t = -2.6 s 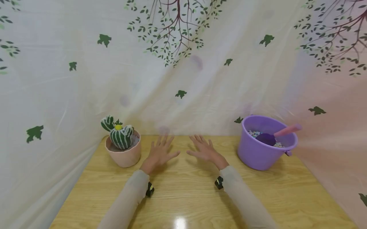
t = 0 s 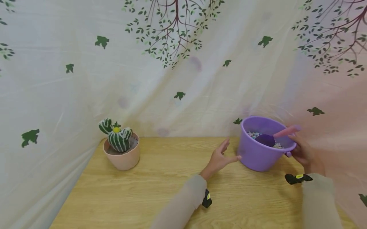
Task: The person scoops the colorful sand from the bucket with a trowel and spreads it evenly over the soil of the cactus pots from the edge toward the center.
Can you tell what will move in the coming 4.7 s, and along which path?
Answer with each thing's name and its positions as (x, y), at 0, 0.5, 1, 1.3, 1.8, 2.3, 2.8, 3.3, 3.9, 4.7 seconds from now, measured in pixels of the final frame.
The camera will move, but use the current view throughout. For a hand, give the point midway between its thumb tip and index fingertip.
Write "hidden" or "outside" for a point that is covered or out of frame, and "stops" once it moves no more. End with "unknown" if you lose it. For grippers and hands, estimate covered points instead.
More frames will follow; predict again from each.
purple plastic bucket: (264, 144) (259, 145) (236, 146) (221, 147) (204, 146) (193, 145) (181, 142) stops
purple trowel with pink handle: (274, 136) (268, 138) (243, 139) (228, 139) (210, 139) (198, 136) (186, 134) stops
left hand: (236, 146) (236, 147) (216, 140) (201, 140) (184, 139) (172, 138) (162, 137) stops

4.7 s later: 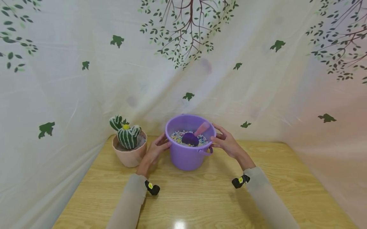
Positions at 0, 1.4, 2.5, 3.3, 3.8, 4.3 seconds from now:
purple trowel with pink handle: (195, 135) (198, 132) (204, 134) (203, 135) (202, 136) (200, 133)
left hand: (170, 137) (170, 131) (173, 128) stops
right hand: (212, 131) (206, 119) (214, 125) (211, 130) (211, 130) (208, 129)

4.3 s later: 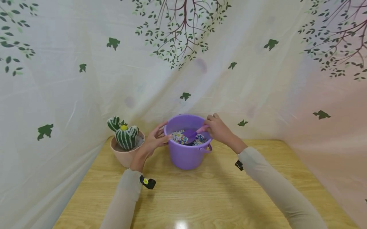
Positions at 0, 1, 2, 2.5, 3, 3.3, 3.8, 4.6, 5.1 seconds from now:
purple trowel with pink handle: (197, 132) (196, 132) (197, 131) (198, 126) (199, 123) (199, 121) (190, 119) (162, 130) (158, 135)
left hand: (169, 129) (169, 129) (169, 128) (169, 128) (165, 124) (149, 119) (113, 120) (113, 139) (116, 140)
right hand: (204, 128) (203, 129) (204, 129) (205, 125) (207, 122) (207, 119) (197, 118) (170, 127) (166, 131)

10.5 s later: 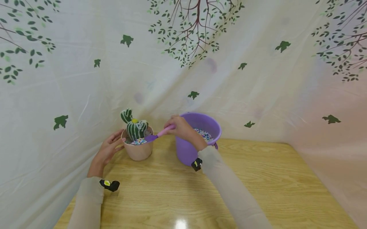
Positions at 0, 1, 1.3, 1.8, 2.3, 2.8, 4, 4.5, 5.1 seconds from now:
purple trowel with pink handle: (158, 135) (158, 135) (158, 135) (158, 134) (157, 134) (156, 134) (159, 133) (164, 130) (193, 123)
left hand: (125, 134) (124, 133) (125, 133) (124, 134) (124, 133) (125, 133) (125, 133) (125, 132) (117, 124)
right hand: (165, 131) (164, 130) (164, 130) (164, 130) (163, 129) (162, 129) (165, 128) (171, 125) (201, 120)

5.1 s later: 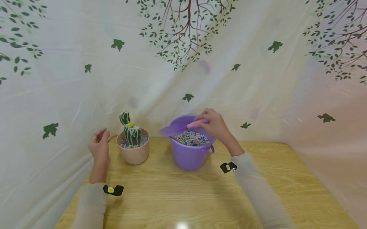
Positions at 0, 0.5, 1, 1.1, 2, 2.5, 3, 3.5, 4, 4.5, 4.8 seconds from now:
purple trowel with pink handle: (188, 126) (205, 125) (207, 123) (207, 123) (204, 123) (199, 128) (197, 131) (197, 131) (198, 130) (197, 132) (197, 133)
left hand: (110, 129) (149, 120) (170, 129) stops
right hand: (195, 123) (212, 122) (211, 120) (210, 120) (208, 121) (205, 122) (204, 127) stops

